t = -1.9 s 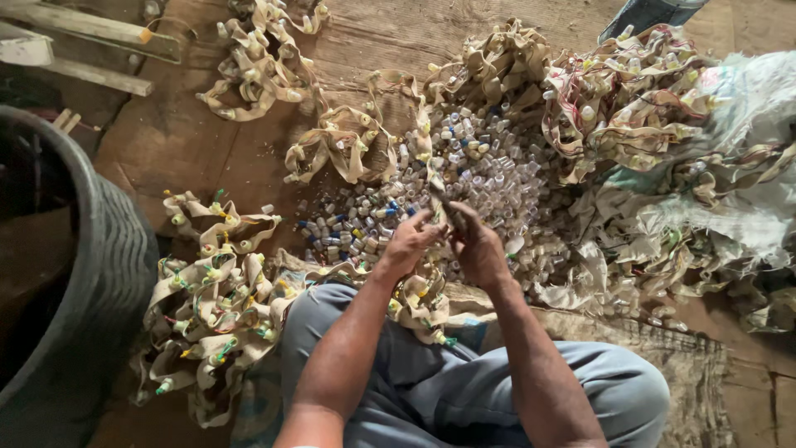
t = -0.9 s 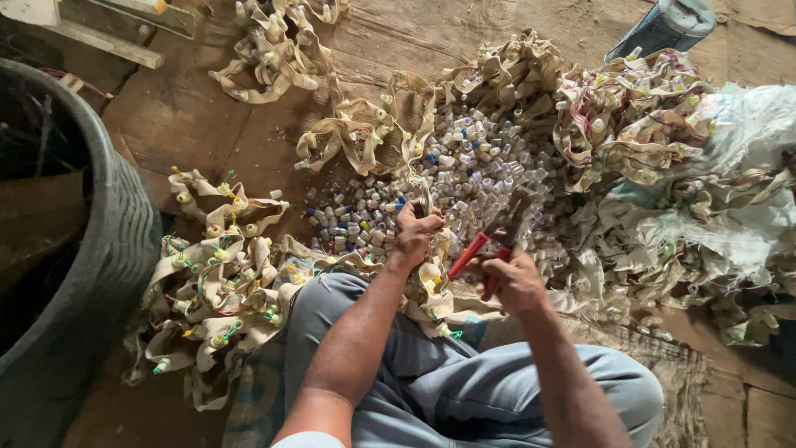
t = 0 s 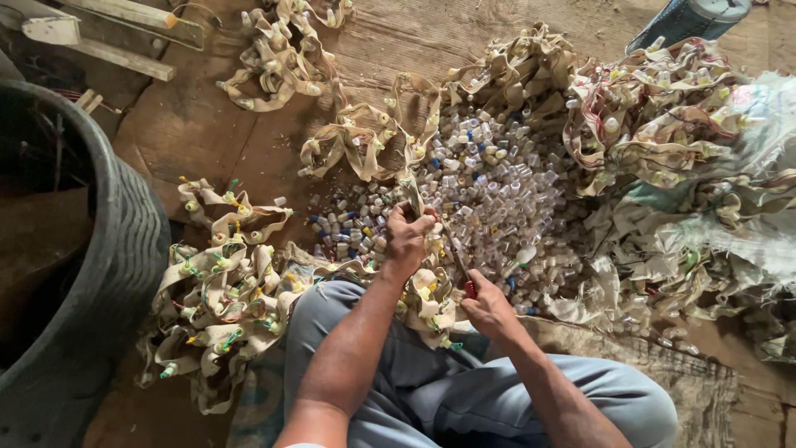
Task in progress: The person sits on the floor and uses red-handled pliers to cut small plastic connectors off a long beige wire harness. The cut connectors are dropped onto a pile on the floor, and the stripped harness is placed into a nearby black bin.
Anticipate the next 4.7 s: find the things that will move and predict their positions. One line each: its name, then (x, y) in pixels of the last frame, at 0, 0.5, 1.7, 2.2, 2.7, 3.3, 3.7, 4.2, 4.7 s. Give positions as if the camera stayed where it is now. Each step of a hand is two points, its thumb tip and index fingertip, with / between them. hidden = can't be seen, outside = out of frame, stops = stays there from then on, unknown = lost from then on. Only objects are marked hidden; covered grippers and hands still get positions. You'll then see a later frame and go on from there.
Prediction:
red-handled pliers: (461, 265) (458, 267) (480, 225) (454, 233) (486, 206) (500, 201) (492, 197) (479, 215) (461, 241)
long beige wire harness: (415, 204) (429, 203) (424, 208) (432, 194) (452, 200) (441, 202) (439, 200) (421, 194) (416, 190)
left hand: (432, 214)/(424, 204) (436, 223)/(433, 210) (417, 205)/(423, 214) (429, 206)/(434, 201) (461, 212)/(451, 210) (452, 210)/(442, 203) (453, 211)/(436, 200) (439, 204)/(421, 186) (433, 194)/(412, 179)
right hand: (467, 301)/(466, 288) (456, 302)/(457, 292) (473, 237)/(471, 236) (454, 259)/(451, 243) (470, 207)/(472, 211) (476, 205)/(482, 202) (468, 214)/(467, 209) (467, 219)/(468, 218) (468, 261)/(461, 245)

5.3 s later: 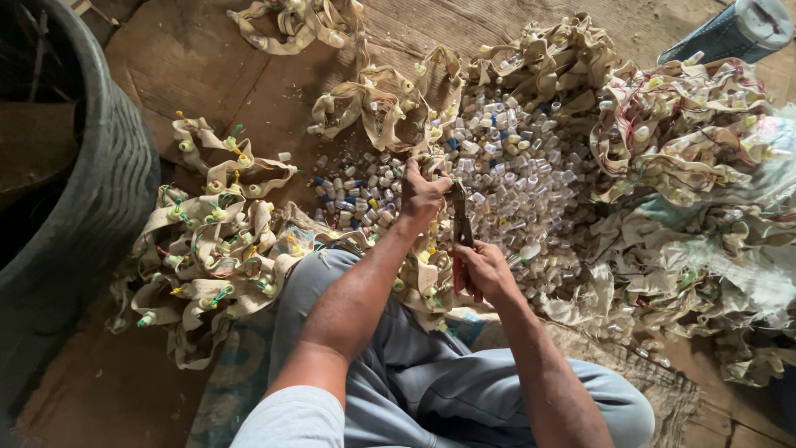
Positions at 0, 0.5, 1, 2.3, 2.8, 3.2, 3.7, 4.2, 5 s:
red-handled pliers: (463, 236) (465, 237) (470, 233) (496, 194) (525, 194) (501, 195) (486, 229) (475, 240) (468, 232)
long beige wire harness: (430, 164) (437, 167) (441, 166) (469, 190) (485, 197) (460, 191) (437, 173) stops
left hand: (448, 176)/(434, 161) (444, 184)/(436, 159) (451, 181)/(442, 161) (471, 207)/(469, 197) (459, 177)/(461, 194) (470, 216)/(464, 214) (452, 183)/(447, 183) (449, 187)/(439, 184) (452, 188)/(439, 179)
right hand: (457, 245)/(458, 265) (460, 250)/(460, 261) (456, 234)/(458, 255) (482, 216)/(493, 198) (509, 211)/(516, 193) (485, 216)/(490, 205) (480, 238)/(478, 238) (476, 253)/(479, 229) (469, 250)/(479, 228)

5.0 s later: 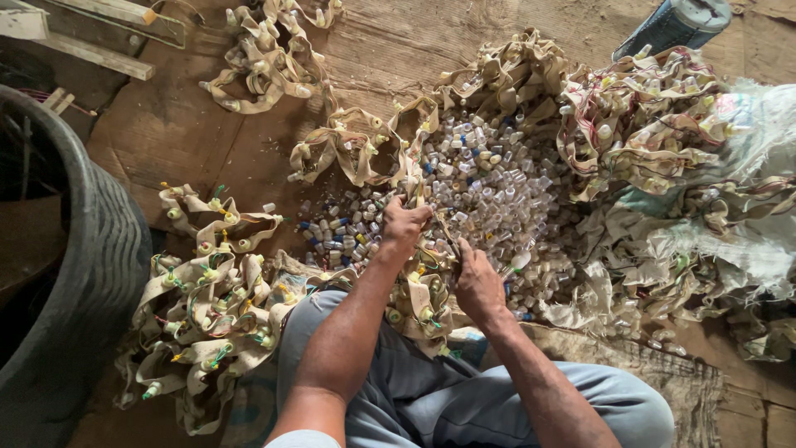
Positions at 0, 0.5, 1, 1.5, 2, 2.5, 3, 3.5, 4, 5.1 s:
red-handled pliers: (453, 246) (469, 250) (475, 245) (482, 241) (482, 242) (484, 232) (489, 233) (475, 247) (479, 239) (452, 247)
long beige wire harness: (414, 194) (427, 196) (436, 205) (462, 216) (445, 219) (445, 214) (445, 213) (430, 207) (425, 198) (428, 193)
left hand: (431, 207)/(417, 200) (416, 205)/(424, 204) (431, 207)/(438, 210) (461, 235)/(459, 242) (453, 227)/(452, 236) (457, 230)/(456, 238) (458, 222)/(459, 228) (436, 210)/(441, 212) (429, 203)/(432, 205) (428, 206)/(432, 212)
right hand: (456, 264)/(463, 241) (463, 246)/(460, 259) (466, 242)/(460, 244) (475, 227)/(472, 235) (466, 235)/(471, 235) (462, 238)/(469, 230) (474, 232)/(481, 225) (471, 245)/(467, 246) (471, 246)/(462, 241) (460, 273)/(453, 253)

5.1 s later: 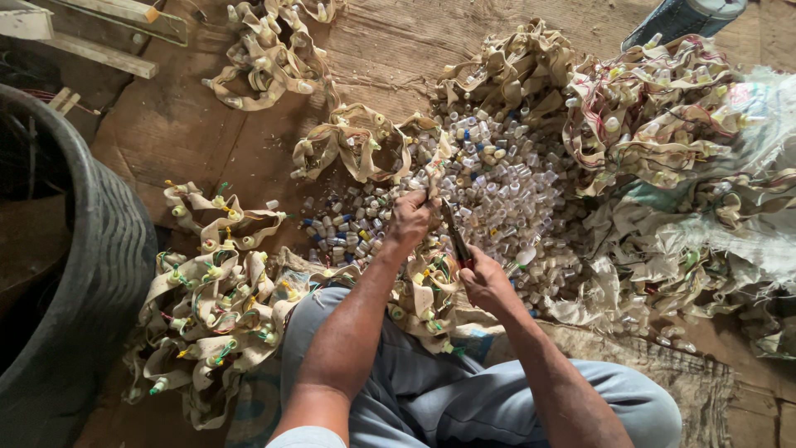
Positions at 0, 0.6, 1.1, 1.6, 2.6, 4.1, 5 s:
red-handled pliers: (458, 243) (480, 239) (493, 230) (498, 212) (503, 214) (456, 254) (456, 256)
long beige wire harness: (433, 189) (418, 193) (455, 214) (458, 215) (440, 210) (411, 187) (422, 191)
left hand: (433, 202)/(437, 208) (423, 193)/(433, 194) (452, 215)/(456, 227) (446, 207)/(454, 212) (458, 221)/(451, 220) (424, 197)/(417, 196) (426, 204)/(423, 203)
right hand: (466, 269)/(458, 249) (470, 242)/(467, 251) (477, 227)/(483, 231) (473, 230)/(482, 219) (481, 229)/(493, 214) (462, 292)/(449, 262) (464, 294)/(451, 263)

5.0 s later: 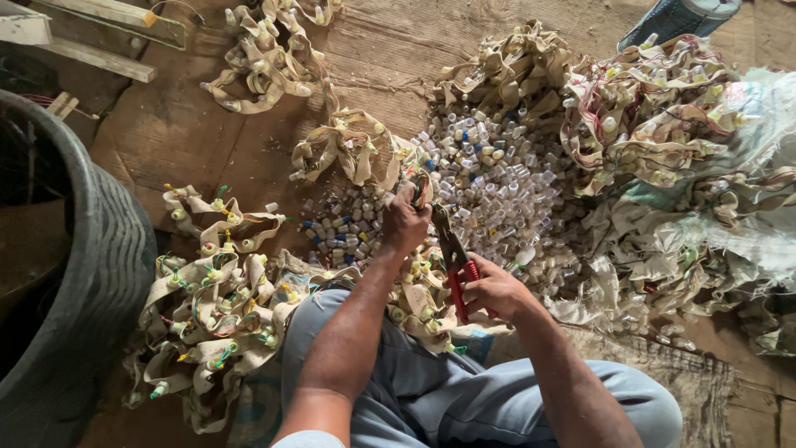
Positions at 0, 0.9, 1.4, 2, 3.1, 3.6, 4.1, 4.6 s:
red-handled pliers: (454, 256) (482, 233) (486, 223) (495, 218) (490, 220) (474, 234) (455, 249) (455, 251)
long beige wire harness: (419, 192) (417, 188) (439, 205) (461, 230) (437, 208) (421, 194) (413, 192) (414, 194)
left hand: (424, 204)/(420, 203) (434, 201)/(430, 197) (431, 225)/(431, 227) (462, 259)/(459, 256) (449, 221)/(447, 219) (430, 206)/(429, 207) stops
right hand: (463, 294)/(449, 263) (470, 237)/(471, 250) (474, 237)/(470, 238) (480, 230)/(487, 219) (476, 231)/(486, 218) (471, 248)/(469, 246) (459, 277)/(461, 268) (456, 280)/(460, 268)

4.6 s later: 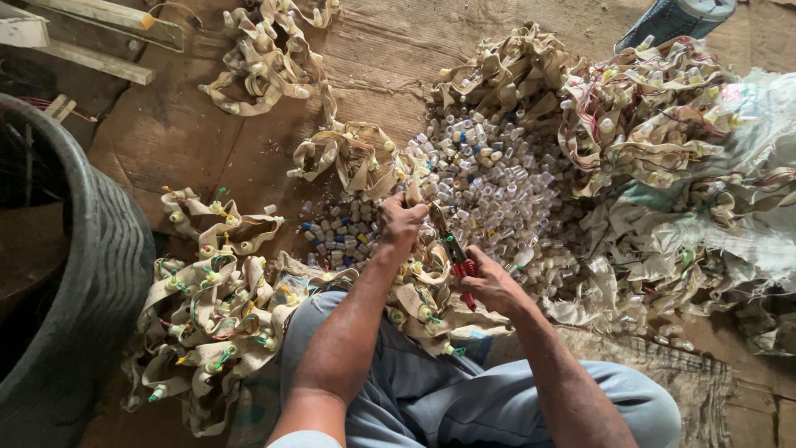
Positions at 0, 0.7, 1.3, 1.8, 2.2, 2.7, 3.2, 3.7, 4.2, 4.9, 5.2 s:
red-handled pliers: (454, 251) (459, 240) (488, 229) (483, 218) (476, 207) (485, 212) (470, 222) (452, 245) stops
long beige wire harness: (413, 194) (413, 192) (433, 204) (450, 225) (442, 212) (438, 210) (409, 197) stops
left hand: (426, 205)/(423, 207) (425, 201)/(425, 199) (427, 217)/(436, 218) (444, 244)/(444, 247) (451, 228)/(447, 222) (458, 226)/(450, 220) (425, 199)/(416, 198) (424, 200)/(409, 194) (424, 203)/(413, 196) (422, 230)/(423, 217) (430, 215)/(435, 217)
right hand: (455, 281)/(459, 268) (451, 255)/(457, 272) (479, 238)/(477, 238) (466, 229)/(472, 219) (464, 230)/(472, 212) (471, 229)/(477, 217) (472, 242)/(471, 224) (458, 267)/(450, 239) (455, 267)/(451, 241) (457, 271)/(452, 242) (444, 263)/(443, 263)

